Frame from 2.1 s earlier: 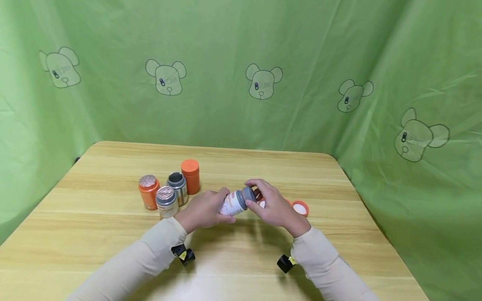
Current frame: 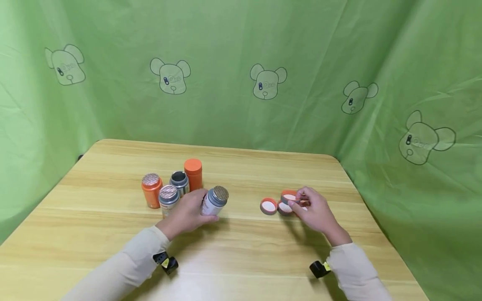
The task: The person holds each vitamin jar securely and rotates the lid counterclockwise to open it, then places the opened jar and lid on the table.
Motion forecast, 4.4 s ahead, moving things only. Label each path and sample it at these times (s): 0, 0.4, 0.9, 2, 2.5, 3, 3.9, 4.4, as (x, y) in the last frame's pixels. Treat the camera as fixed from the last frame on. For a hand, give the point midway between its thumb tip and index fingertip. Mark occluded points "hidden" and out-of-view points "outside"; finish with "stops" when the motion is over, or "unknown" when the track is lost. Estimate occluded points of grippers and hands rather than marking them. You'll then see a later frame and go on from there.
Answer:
white-labelled grey vitamin jar: (214, 202) (207, 202) (201, 200) (194, 192) (191, 191) (191, 191) (192, 187) (192, 187)
grey lid with orange rim: (289, 197) (308, 199) (321, 207) (317, 211) stops
grey jar with foil seal: (169, 201) (169, 201) (165, 198) (160, 195) stops
grey jar with torn seal: (181, 184) (181, 184) (181, 184) (174, 178) (173, 177) (174, 181) stops
left hand: (227, 207) (221, 204) (214, 202) (207, 193) (204, 191) (204, 188) (223, 195) (217, 206)
right hand: (303, 201) (320, 206) (332, 213) (327, 216) (326, 215) (324, 206) (244, 178) (221, 174)

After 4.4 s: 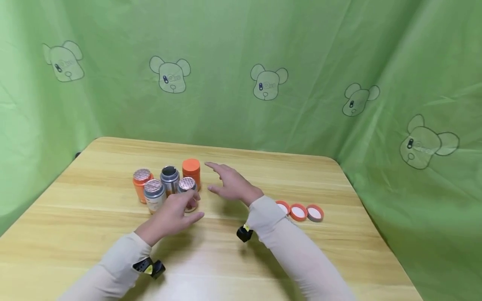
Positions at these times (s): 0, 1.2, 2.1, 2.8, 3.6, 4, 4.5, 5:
plain orange vitamin jar: (193, 176) (197, 180) (227, 190) (244, 205) (232, 215) (228, 211) stops
plain orange lid: (191, 166) (195, 167) (228, 175) (248, 189) (244, 197) (240, 198) stops
left hand: (214, 207) (210, 210) (220, 208) (223, 204) (239, 205) (245, 208) (247, 213) (246, 213)
right hand: (219, 174) (207, 172) (239, 176) (255, 189) (250, 194) (246, 194) (245, 197) (246, 198)

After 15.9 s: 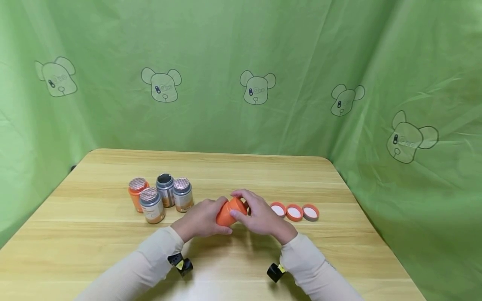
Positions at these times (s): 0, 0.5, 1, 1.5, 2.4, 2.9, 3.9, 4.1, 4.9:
plain orange vitamin jar: (224, 217) (223, 216) (223, 216) (223, 216) (222, 213) (218, 211) (202, 211) (200, 211) (192, 208)
plain orange lid: (237, 206) (237, 205) (237, 205) (238, 205) (242, 203) (251, 200) (280, 197) (287, 196) (313, 195)
left hand: (243, 218) (242, 216) (242, 217) (242, 217) (238, 215) (232, 215) (217, 214) (215, 214) (209, 208)
right hand: (242, 202) (242, 202) (242, 203) (242, 202) (247, 200) (256, 199) (284, 194) (291, 193) (318, 190)

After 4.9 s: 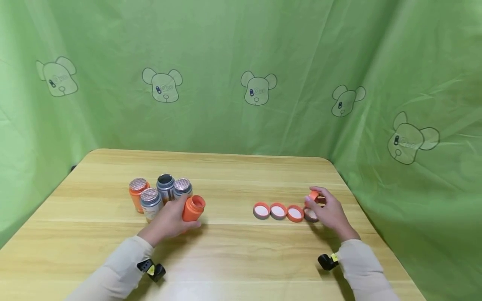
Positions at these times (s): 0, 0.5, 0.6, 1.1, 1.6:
plain orange lid: (314, 196) (324, 201) (326, 202) (329, 209) (326, 212)
left hand: (209, 208) (206, 210) (206, 210) (201, 210) (199, 210)
right hand: (319, 191) (330, 195) (332, 198) (340, 211) (335, 215)

